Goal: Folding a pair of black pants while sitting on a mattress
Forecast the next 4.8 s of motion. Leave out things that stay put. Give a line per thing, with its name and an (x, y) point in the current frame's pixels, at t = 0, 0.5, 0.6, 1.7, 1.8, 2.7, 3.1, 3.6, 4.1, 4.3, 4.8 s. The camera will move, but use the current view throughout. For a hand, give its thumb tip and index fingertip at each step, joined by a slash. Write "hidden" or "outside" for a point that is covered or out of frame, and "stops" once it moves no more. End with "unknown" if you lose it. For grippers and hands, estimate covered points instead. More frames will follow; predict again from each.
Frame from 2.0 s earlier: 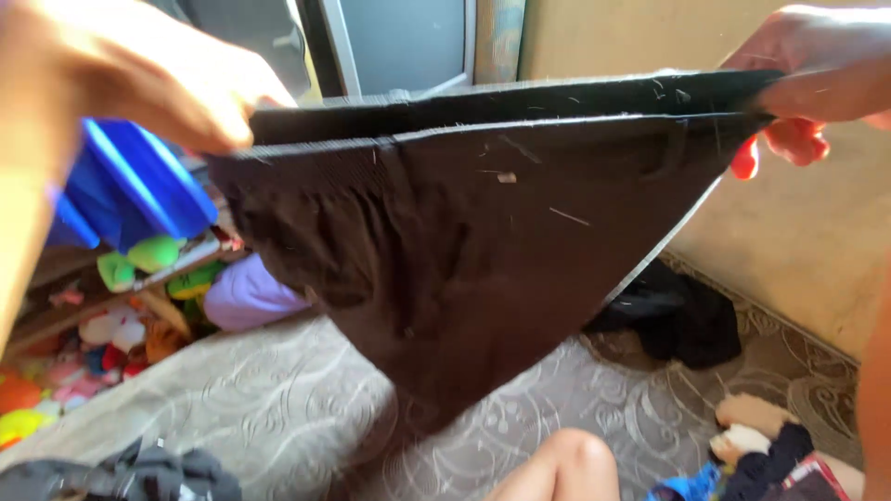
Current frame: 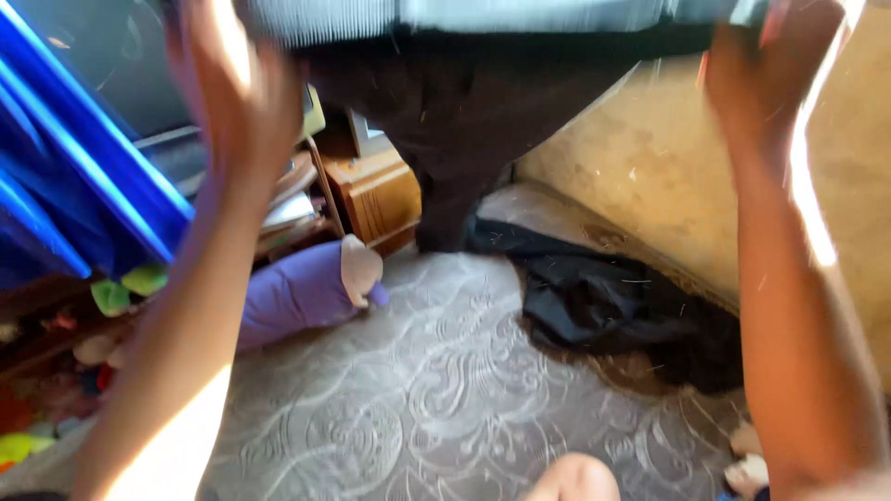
black pants with elastic waistband: (466, 118) (454, 377) (454, 377) (447, 343) (446, 344) (448, 369) (460, 394) (466, 380) (460, 333) (454, 270) (456, 379)
left hand: (253, 50)/outside outside (380, 479)/(378, 462) (400, 340)/(395, 328) (398, 341)/(392, 337) (385, 324)/(389, 326) (365, 294)/(368, 319) (332, 288)/(313, 285) (359, 229)/(347, 221) (348, 209)/(334, 197) (397, 464)/(402, 445)
right hand: outside/(753, 26) (565, 453)/(561, 442) (545, 408)/(536, 395) (480, 327)/(483, 328) (480, 324)/(482, 326) (480, 322)/(485, 334) (529, 283)/(530, 294) (580, 271)/(604, 271) (524, 212)/(547, 203) (573, 211)/(574, 191) (524, 454)/(516, 431)

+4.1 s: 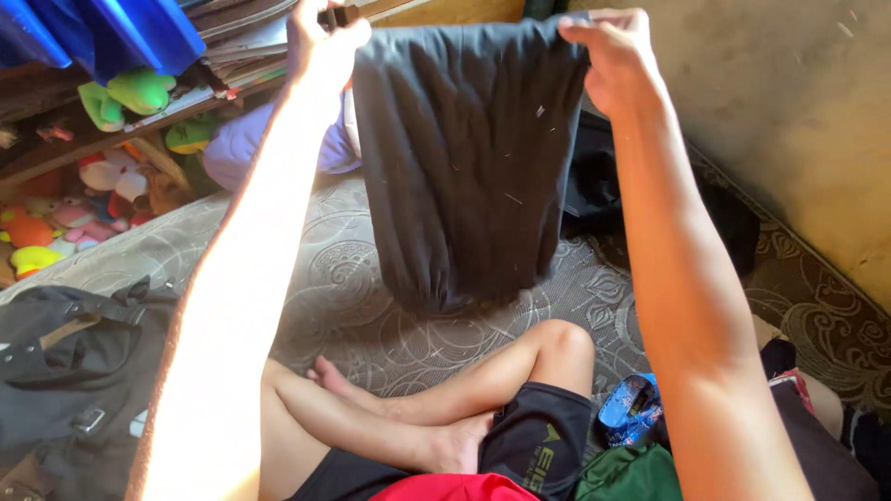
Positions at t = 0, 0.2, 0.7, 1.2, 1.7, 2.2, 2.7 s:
black pants with elastic waistband: (466, 160) (469, 86) (458, 221) (455, 241) (456, 246) (451, 216) (458, 207)
left hand: (367, 27)/(354, 13) outside (395, 294)/(401, 280) (386, 332)/(401, 306) (390, 322)/(400, 313) (402, 185)/(402, 180) (442, 217)/(443, 191)
right hand: (556, 25)/(586, 17) (614, 30)/(620, 5) (512, 300)/(507, 281) (505, 321)/(500, 297) (510, 323)/(509, 312) (498, 182)/(507, 189) (449, 219)/(451, 195)

